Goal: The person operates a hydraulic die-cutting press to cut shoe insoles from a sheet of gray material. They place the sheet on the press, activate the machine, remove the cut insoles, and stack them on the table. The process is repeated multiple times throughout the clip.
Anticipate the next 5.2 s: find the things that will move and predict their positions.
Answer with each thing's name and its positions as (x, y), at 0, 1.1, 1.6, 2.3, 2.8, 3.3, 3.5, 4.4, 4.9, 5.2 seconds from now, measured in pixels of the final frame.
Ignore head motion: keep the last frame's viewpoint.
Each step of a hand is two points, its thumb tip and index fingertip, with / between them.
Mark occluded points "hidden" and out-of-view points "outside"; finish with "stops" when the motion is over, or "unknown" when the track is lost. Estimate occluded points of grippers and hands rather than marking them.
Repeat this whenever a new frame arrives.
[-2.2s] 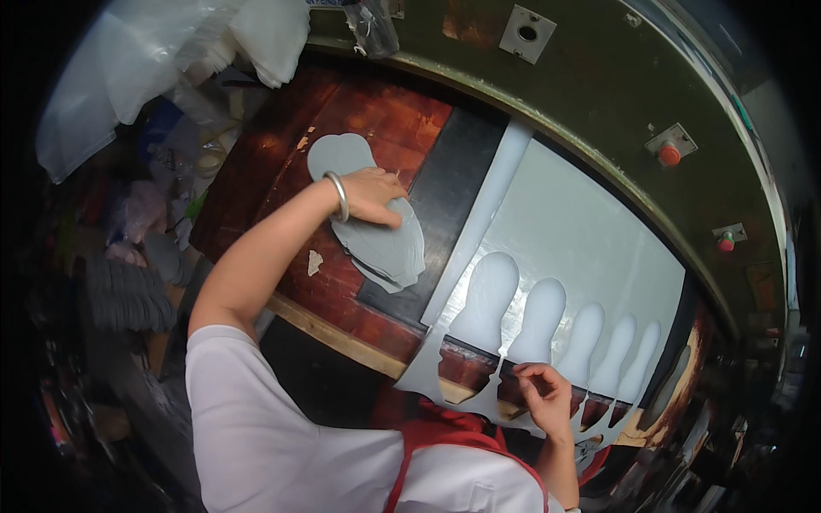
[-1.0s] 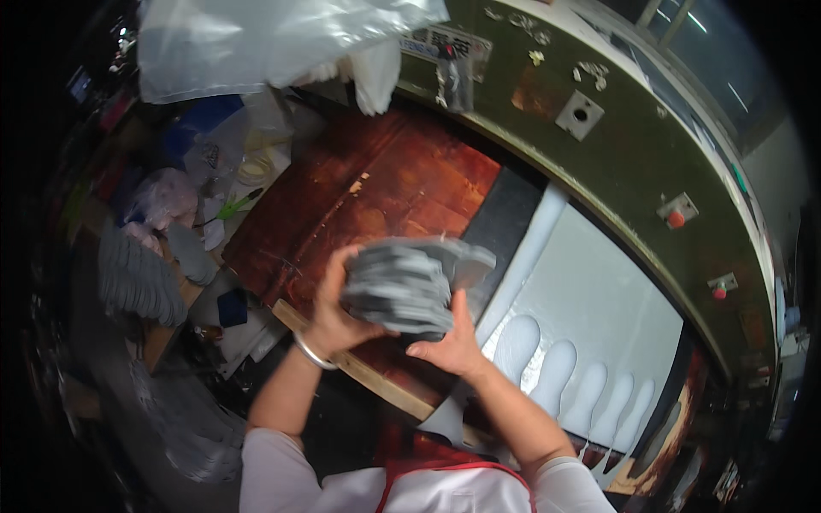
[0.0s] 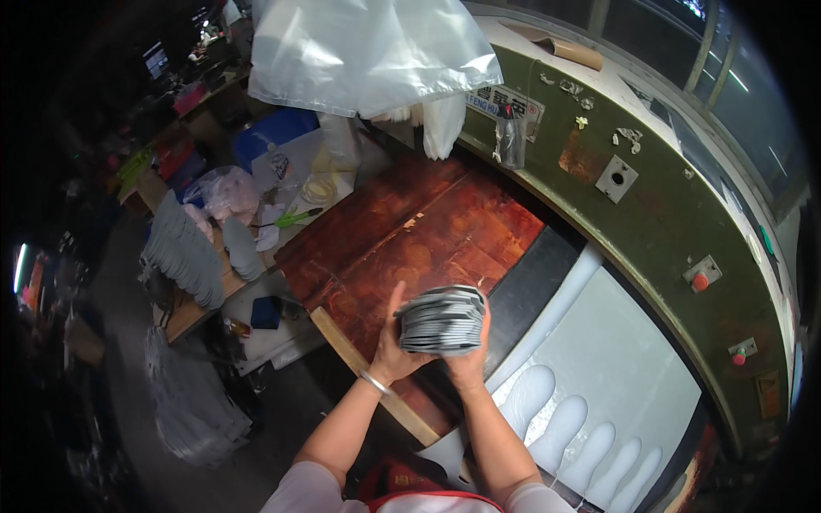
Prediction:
stack of gray cut insoles: (441, 321) (388, 279) (404, 272) (384, 229) (380, 269) (333, 221) (277, 192) (235, 239) stops
left hand: (448, 350)/(404, 288) (360, 255)/(363, 241) (375, 252)/(377, 241) (348, 266)/(351, 191) (372, 299)/(356, 232) (323, 260)/(321, 220) (249, 253)/(264, 207) (243, 261)/(248, 264) (246, 298)/(250, 286) (145, 462)/(127, 452)
right hand: (432, 336)/(477, 292) (405, 292)/(405, 263) (415, 273)/(402, 261) (397, 268)/(422, 254) (419, 280)/(416, 264) (347, 253)/(383, 229) (303, 200)/(319, 197) (250, 231)/(268, 227) (321, 356)/(331, 343) (379, 478)/(395, 468)

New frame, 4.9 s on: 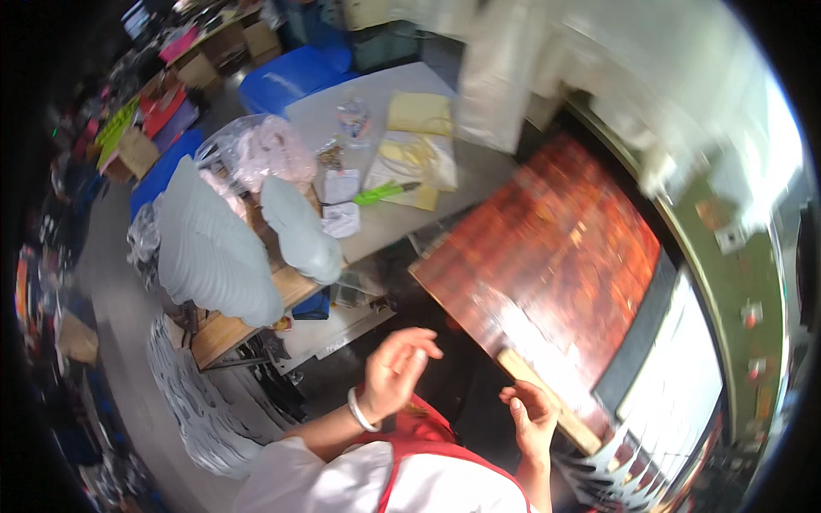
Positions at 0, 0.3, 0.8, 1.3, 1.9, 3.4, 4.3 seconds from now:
gray material sheet with cutouts: (683, 375) (683, 375) (683, 375) (664, 383) (659, 396) (683, 391) (673, 357)
sole-shaped cutting die: (686, 473) (686, 473) (686, 473) (686, 473) (686, 473) (678, 357) hidden
red-brown wooden sliding press table: (616, 321) (616, 321) (616, 321) (616, 321) (616, 321) (616, 321) (644, 340)
right hand: (509, 400)/(516, 382) (566, 492)/(579, 479) outside/(606, 512) (654, 456)/(658, 448) (653, 486)/(662, 488) (676, 386)/(694, 375) (711, 397)/(719, 398)

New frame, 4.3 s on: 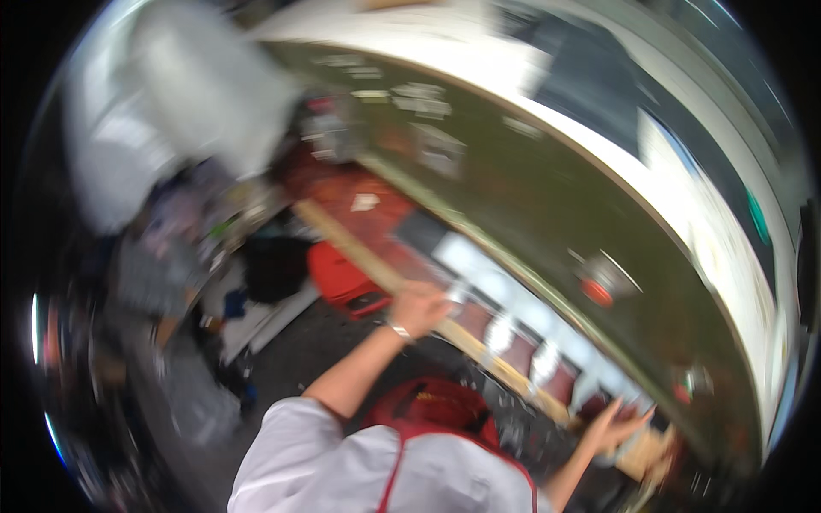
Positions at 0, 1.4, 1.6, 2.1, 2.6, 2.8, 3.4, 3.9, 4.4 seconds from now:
gray material sheet with cutouts: (539, 331) (549, 362) (552, 365) (554, 325) (544, 317) (545, 321) (526, 371) (506, 369) (531, 332)
sole-shaped cutting die: hidden (523, 343) (525, 333) (553, 304) (553, 304) (553, 304) (499, 340) (543, 373) (550, 340)
red-brown wooden sliding press table: (494, 308) (496, 329) (487, 328) (487, 331) (499, 321) (504, 324) (480, 359) (476, 372) (484, 343)
left hand: (451, 307)/(442, 304) (383, 371)/(372, 371) (386, 364)/(375, 364) (433, 294)/(420, 296) (433, 277)/(423, 282) (420, 288)/(413, 293) (351, 369)/(353, 380) (350, 370)/(348, 380) (405, 298)/(403, 304)
right hand: (619, 397)/(644, 399) (482, 381)/(520, 369) (485, 369)/(535, 354) (684, 351)/(706, 377) (563, 395)/(575, 391) (552, 410)/(554, 409) (457, 384)/(503, 363) (501, 414)/(555, 398) (681, 353)/(706, 379)

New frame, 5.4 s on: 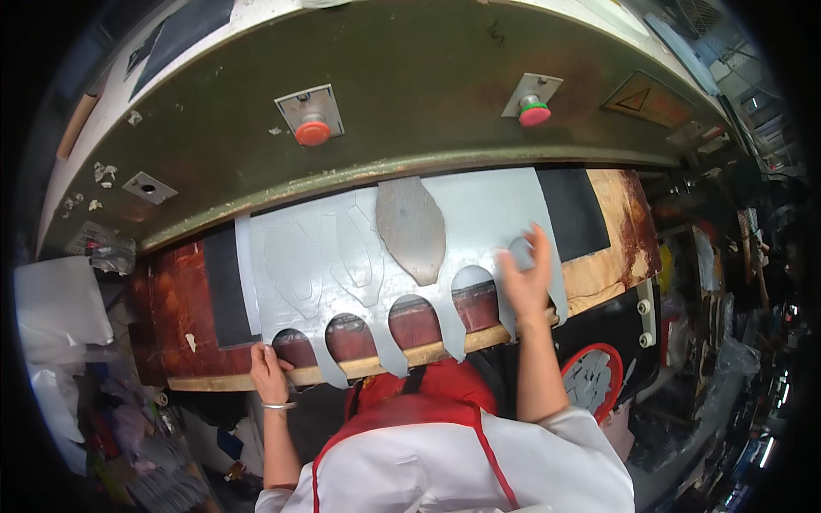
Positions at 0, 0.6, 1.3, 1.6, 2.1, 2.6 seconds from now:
gray material sheet with cutouts: (391, 267) (406, 295) (389, 248) (399, 223) (404, 209) (397, 249)
sole-shaped cutting die: (410, 224) (481, 252) (463, 178) (463, 178) (463, 178) (471, 223)
red-brown wooden sliding press table: (404, 276) (403, 313) (393, 270) (395, 249) (401, 239) (405, 273)
left hand: (264, 346)/(273, 352) (291, 410)/(300, 413) (263, 315)/(271, 325) (247, 271)/(253, 283) (247, 279)/(255, 290) (258, 349)/(256, 338)
right hand: (500, 257)/(531, 228) (477, 324)/(512, 261) (518, 120)/(579, 108) (496, 126)/(564, 114) (489, 217)/(495, 238) (458, 275)/(493, 226)

